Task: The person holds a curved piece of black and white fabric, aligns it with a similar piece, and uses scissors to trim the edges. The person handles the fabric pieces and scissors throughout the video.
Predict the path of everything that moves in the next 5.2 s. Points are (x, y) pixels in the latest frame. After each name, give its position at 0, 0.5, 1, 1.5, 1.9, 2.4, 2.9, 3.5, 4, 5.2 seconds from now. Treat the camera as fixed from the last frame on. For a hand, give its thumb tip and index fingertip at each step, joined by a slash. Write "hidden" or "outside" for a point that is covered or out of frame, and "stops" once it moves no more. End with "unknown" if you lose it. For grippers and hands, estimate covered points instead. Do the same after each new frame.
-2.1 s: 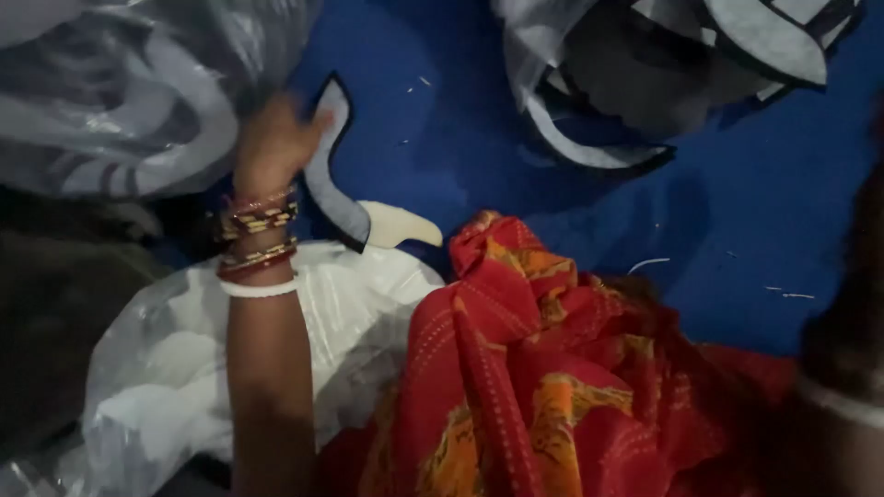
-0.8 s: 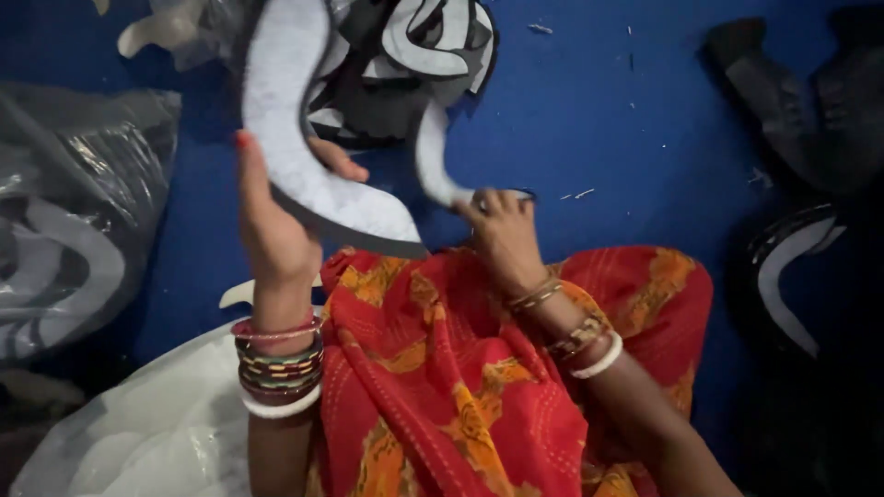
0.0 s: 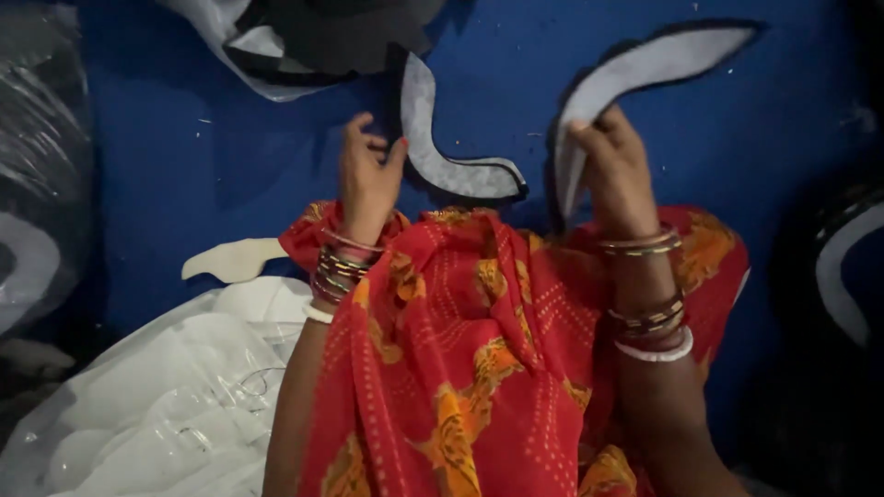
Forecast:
curved grey fabric piece with black edge: (594, 94) (254, 171) (317, 163) (395, 172) (402, 167) (408, 161) (411, 157) (321, 138) (311, 134) (375, 161)
curved grey fabric piece with black edge: (427, 159) (426, 139) (466, 116) (396, 173) (405, 168) (411, 162) (413, 159) (308, 144) (298, 142) (358, 167)
left hand: (405, 143)/(371, 118) (213, 165)/(290, 137) (268, 152)/(348, 119) (341, 152)/(438, 158) (352, 151)/(438, 148) (366, 154)/(448, 146) (393, 166)/(450, 153) (292, 148)/(327, 122) (289, 154)/(321, 150) (333, 176)/(388, 161)
right hand: (583, 120)/(579, 111) (448, 189)/(458, 140) (472, 189)/(487, 138) (421, 251)/(422, 186) (422, 242)/(426, 180) (426, 233)/(431, 174) (429, 232)/(433, 175) (422, 232)/(434, 179) (430, 234)/(431, 227) (484, 191)/(479, 142)

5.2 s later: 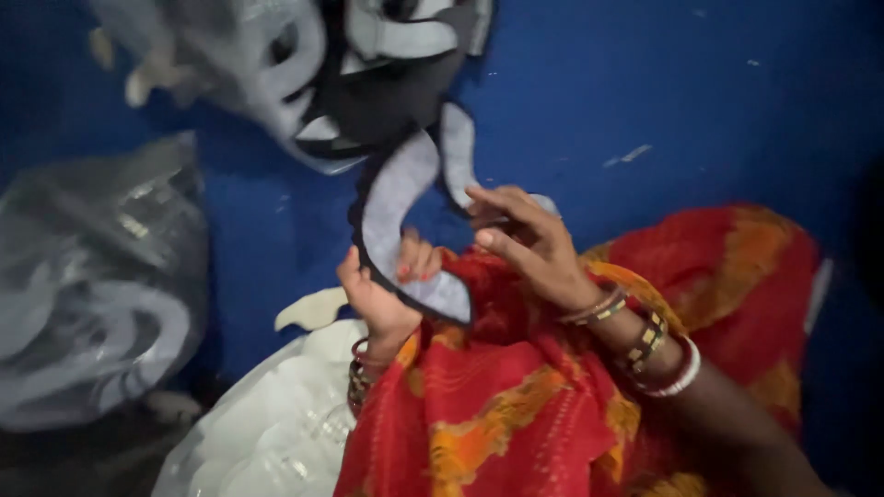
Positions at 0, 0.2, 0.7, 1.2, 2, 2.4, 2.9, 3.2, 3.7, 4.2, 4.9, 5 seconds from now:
curved grey fabric piece with black edge: (378, 232) (438, 257) (443, 276) (456, 280) (452, 239) (360, 232) (356, 226) (373, 222) (379, 204) (354, 239) (413, 225) (412, 222)
curved grey fabric piece with black edge: (378, 232) (421, 260) (420, 279) (449, 280) (473, 222) (376, 221) (368, 226) (400, 217) (291, 203) (240, 240) stops
curved grey fabric piece with black edge: (460, 179) (460, 179) (460, 179) (460, 179) (460, 179) (460, 179) (460, 179) (460, 179) (460, 179) (493, 181) (416, 224) (416, 221)
left hand: (351, 247)/(394, 227) (393, 261)/(457, 231) (402, 284)/(474, 248) (418, 283)/(491, 265) (407, 239)/(442, 203) (336, 238)/(339, 197) (334, 230)/(371, 224) (343, 234)/(365, 187) (361, 247)/(365, 223) (331, 250)/(359, 219) (383, 243)/(420, 209) (383, 242)/(424, 211)
right hand: (480, 240)/(468, 198) (527, 191)/(512, 175) (537, 198)/(516, 179) (529, 185)/(512, 171) (509, 171)/(499, 166) (463, 250)/(451, 252) (452, 271)/(443, 261) (434, 276)/(432, 237) (317, 273)/(313, 243) (517, 219)/(526, 181) (454, 257)/(447, 233) (455, 256)/(447, 232)

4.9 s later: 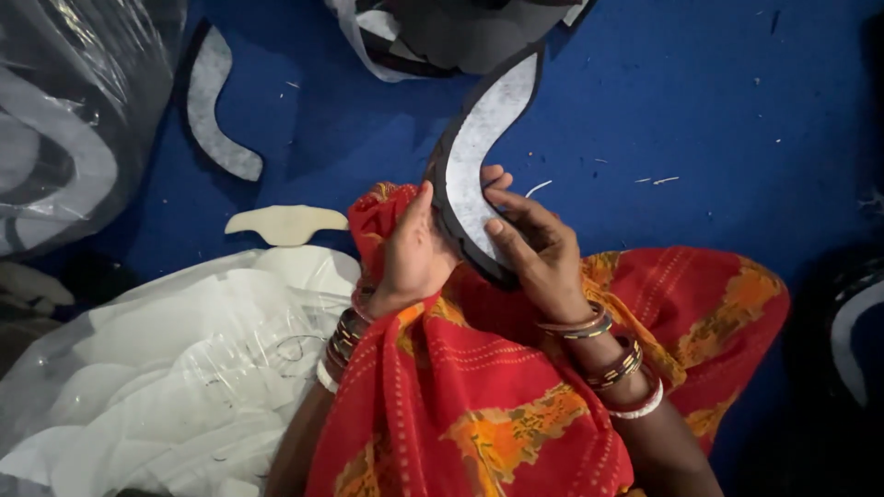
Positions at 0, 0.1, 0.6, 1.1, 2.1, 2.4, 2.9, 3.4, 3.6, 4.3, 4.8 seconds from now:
curved grey fabric piece with black edge: (461, 173) (462, 169) (458, 173) (456, 176) (396, 166) (395, 162) (399, 166) (400, 166) (395, 158) (403, 149) (415, 147)
curved grey fabric piece with black edge: (466, 173) (466, 169) (462, 173) (459, 177) (396, 166) (396, 162) (400, 166) (400, 166) (395, 158) (403, 149) (415, 147)
left hand: (424, 180)/(476, 158) (425, 179)/(480, 161) (429, 181)/(485, 169) (422, 185)/(476, 173) (379, 171)/(405, 165) (375, 166)/(396, 164) (376, 166)/(405, 156) (369, 155)/(401, 148) (373, 146)/(381, 132) (377, 139)/(400, 138) (381, 141)/(424, 118)
right hand: (493, 225)/(491, 196) (493, 224)/(491, 195) (489, 231)/(487, 202) (483, 234)/(484, 204) (479, 263)/(488, 238) (477, 279)/(488, 203) (486, 267)/(490, 200) (498, 225)/(473, 202) (494, 224)/(465, 206) (496, 220)/(467, 199) (495, 229)/(484, 189)

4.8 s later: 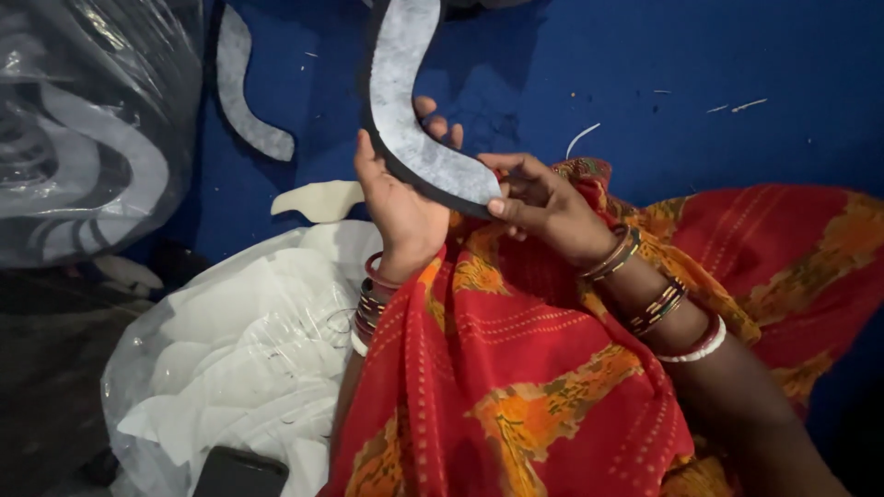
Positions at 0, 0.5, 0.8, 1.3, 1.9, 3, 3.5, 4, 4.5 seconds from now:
curved grey fabric piece with black edge: (396, 131) (385, 140) (354, 136) (328, 175) (380, 125) (431, 148) (427, 153) (437, 181) (575, 233)
curved grey fabric piece with black edge: (396, 131) (385, 140) (354, 136) (328, 175) (380, 125) (431, 148) (427, 153) (437, 181) (575, 233)
left hand: (358, 131)/(400, 98) (366, 132)/(384, 130) (370, 156)/(347, 126) (379, 214)/(337, 153) (352, 139)/(394, 128) (390, 165)/(444, 145) (394, 168)/(447, 152) (396, 176)/(467, 166) (489, 275)/(540, 233)
right hand: (492, 205)/(480, 163) (485, 238)/(493, 167) (490, 270)/(501, 236) (501, 287)/(509, 269) (507, 240)/(514, 193) (518, 230)/(508, 197) (521, 228)/(509, 194) (545, 220)/(537, 191) (673, 192)/(667, 157)

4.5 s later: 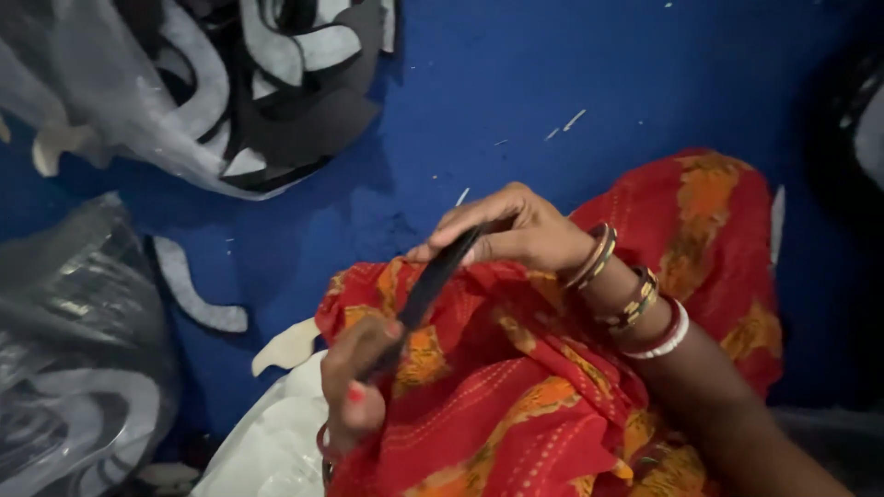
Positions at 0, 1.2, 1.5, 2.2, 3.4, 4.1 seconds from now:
curved grey fabric piece with black edge: (407, 318) (425, 316) (400, 359) outside (190, 442) (237, 400)
curved grey fabric piece with black edge: (407, 318) (409, 333) (373, 475) outside outside (212, 444)
left hand: (358, 384)/(395, 324) (445, 336)/(440, 291) (422, 376)/(411, 333) outside (161, 470)/(174, 412) (191, 431)/(231, 407)
right hand: (462, 250)/(434, 232) (444, 226)/(414, 192) (420, 272)/(366, 219) unknown

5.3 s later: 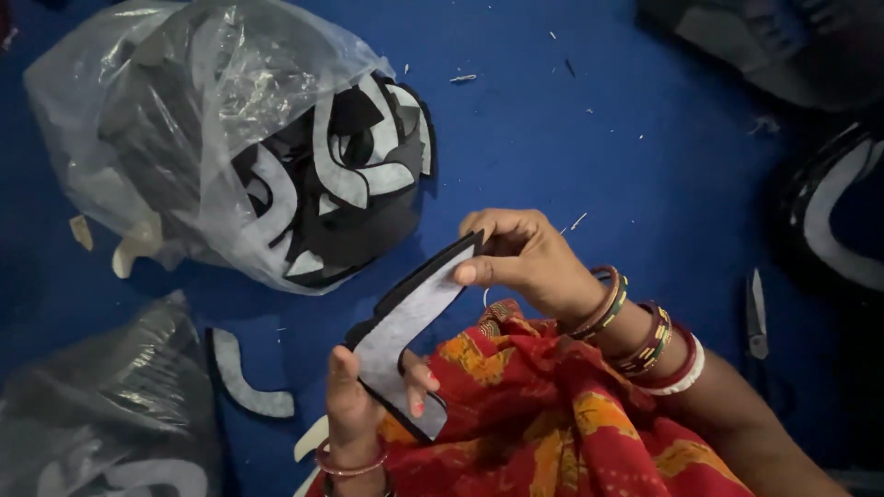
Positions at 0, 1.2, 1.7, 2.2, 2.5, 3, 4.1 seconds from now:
curved grey fabric piece with black edge: (378, 352) (467, 339) (400, 291) outside outside (240, 358) (333, 309)
curved grey fabric piece with black edge: (378, 352) (472, 337) (419, 297) (522, 221) (539, 199) stops
curved grey fabric piece with black edge: hidden hidden hidden (341, 231) (341, 231) (371, 184) (291, 336)
left hand: (331, 349)/(420, 323) (499, 363)/(468, 291) (372, 299)/(411, 274) outside outside/(119, 476) (199, 382)/(246, 331) (279, 326)/(338, 274)
right hand: (464, 274)/(470, 261) (492, 207)/(444, 194) (491, 206)/(505, 206) (517, 169)/(520, 151) (356, 252)/(347, 244) (374, 203)/(370, 162) (402, 353)/(384, 305)

